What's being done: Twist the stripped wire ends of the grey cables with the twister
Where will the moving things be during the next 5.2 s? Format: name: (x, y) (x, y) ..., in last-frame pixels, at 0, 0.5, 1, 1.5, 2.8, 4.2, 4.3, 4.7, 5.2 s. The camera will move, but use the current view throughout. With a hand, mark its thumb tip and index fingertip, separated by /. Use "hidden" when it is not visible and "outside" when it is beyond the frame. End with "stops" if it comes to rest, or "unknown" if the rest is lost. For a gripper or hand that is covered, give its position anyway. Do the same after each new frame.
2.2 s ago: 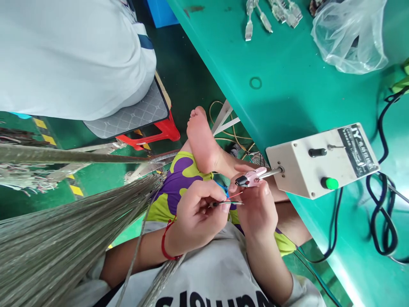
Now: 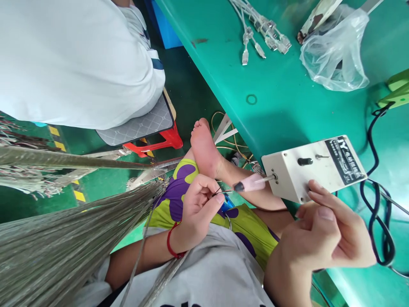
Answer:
grey cable with stripped wire ends: (213, 195) (215, 215) (220, 215) (225, 224) (216, 208) (219, 223) (219, 222) (211, 212) (212, 214)
left hand: (219, 194)/(214, 196) (226, 218)/(222, 219) (233, 221)/(231, 221) (239, 230)/(237, 235) (223, 213)/(223, 212) (230, 219)/(231, 226) (230, 225)/(228, 226) (227, 212)/(224, 216) (225, 222)/(224, 218)
right hand: (311, 203)/(308, 188) (229, 214)/(227, 206) (240, 207)/(237, 210) (240, 204)/(236, 209) (236, 210)/(231, 206) (237, 222)/(233, 227) (238, 220)/(234, 227) (231, 228)/(228, 211) (233, 222)/(232, 220)

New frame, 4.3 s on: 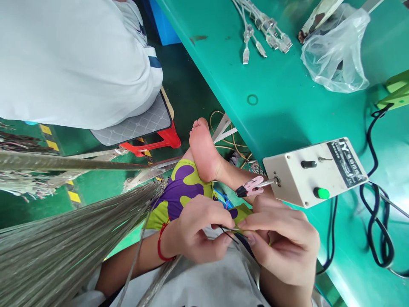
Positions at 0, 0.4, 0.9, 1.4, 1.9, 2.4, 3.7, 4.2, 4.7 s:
grey cable with stripped wire ends: (221, 227) (213, 216) (213, 219) (221, 248) (213, 236) (209, 204) (215, 203) (214, 201) (210, 210)
left hand: (233, 230)/(231, 231) (229, 216)/(226, 221) (227, 227)/(226, 222) (243, 260)/(233, 256) (229, 232)/(227, 239) (225, 201)/(220, 205) (232, 203)/(228, 204) (231, 203)/(225, 205) (226, 213)/(221, 210)
right hand: (240, 225)/(237, 233) (234, 234)/(231, 216) (235, 227)/(235, 226) (244, 255)/(243, 263) (237, 265)/(234, 275) (264, 192)/(244, 166) unknown

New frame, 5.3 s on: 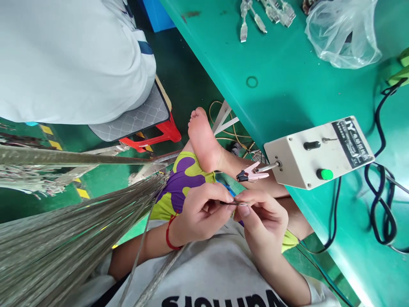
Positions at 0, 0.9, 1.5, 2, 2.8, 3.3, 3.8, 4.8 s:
grey cable with stripped wire ends: (220, 203) (233, 219) (213, 188) (212, 188) (226, 200) (233, 222) (231, 229) (214, 202)
left hand: (236, 207)/(232, 205) (246, 223)/(240, 223) (228, 186)/(222, 190) (227, 190)/(223, 187) (230, 207)/(234, 202) (230, 226)/(240, 223) (228, 231)/(224, 211) unknown
right hand: (235, 203)/(237, 201) (239, 195)/(234, 202) (262, 172)/(241, 161) (249, 185)/(230, 190) (242, 197)/(235, 194) (251, 211)/(240, 199) (247, 223)/(243, 242) unknown

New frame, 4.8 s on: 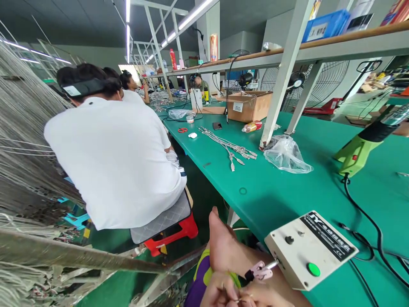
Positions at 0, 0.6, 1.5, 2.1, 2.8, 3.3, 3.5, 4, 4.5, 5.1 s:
grey cable with stripped wire ends: (230, 302) (226, 297) (231, 285) (234, 287) (227, 290) outside outside outside (229, 290) (233, 289)

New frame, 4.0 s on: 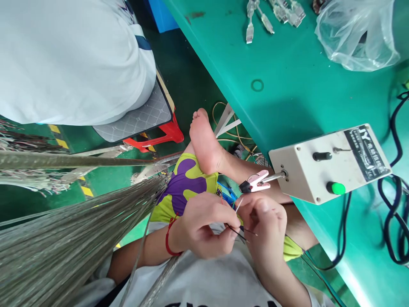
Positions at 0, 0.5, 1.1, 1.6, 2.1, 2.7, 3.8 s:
grey cable with stripped wire ends: (226, 225) (212, 195) (216, 192) (216, 190) (206, 196) (239, 247) (224, 217)
left hand: (236, 223)/(239, 230) (229, 193)/(223, 195) (231, 191)/(226, 193) (226, 191)/(224, 191) (216, 196)/(216, 196) (244, 248)/(250, 256) (241, 218)/(239, 219)
right hand: (249, 196)/(237, 208) (272, 174)/(246, 168) (273, 178)/(242, 188) unknown

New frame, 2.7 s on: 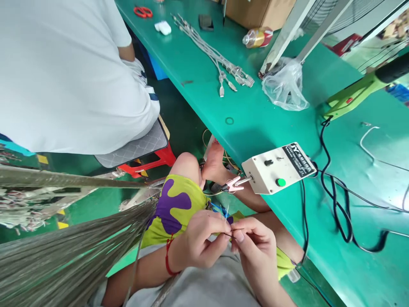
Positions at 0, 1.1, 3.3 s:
grey cable with stripped wire ends: (224, 233) (212, 214) (209, 221)
left hand: (227, 232)/(230, 236) (225, 214)/(223, 213) (215, 225)/(222, 218)
right hand: (232, 231)/(230, 231) (241, 194)/(233, 190) (228, 224)/(215, 208)

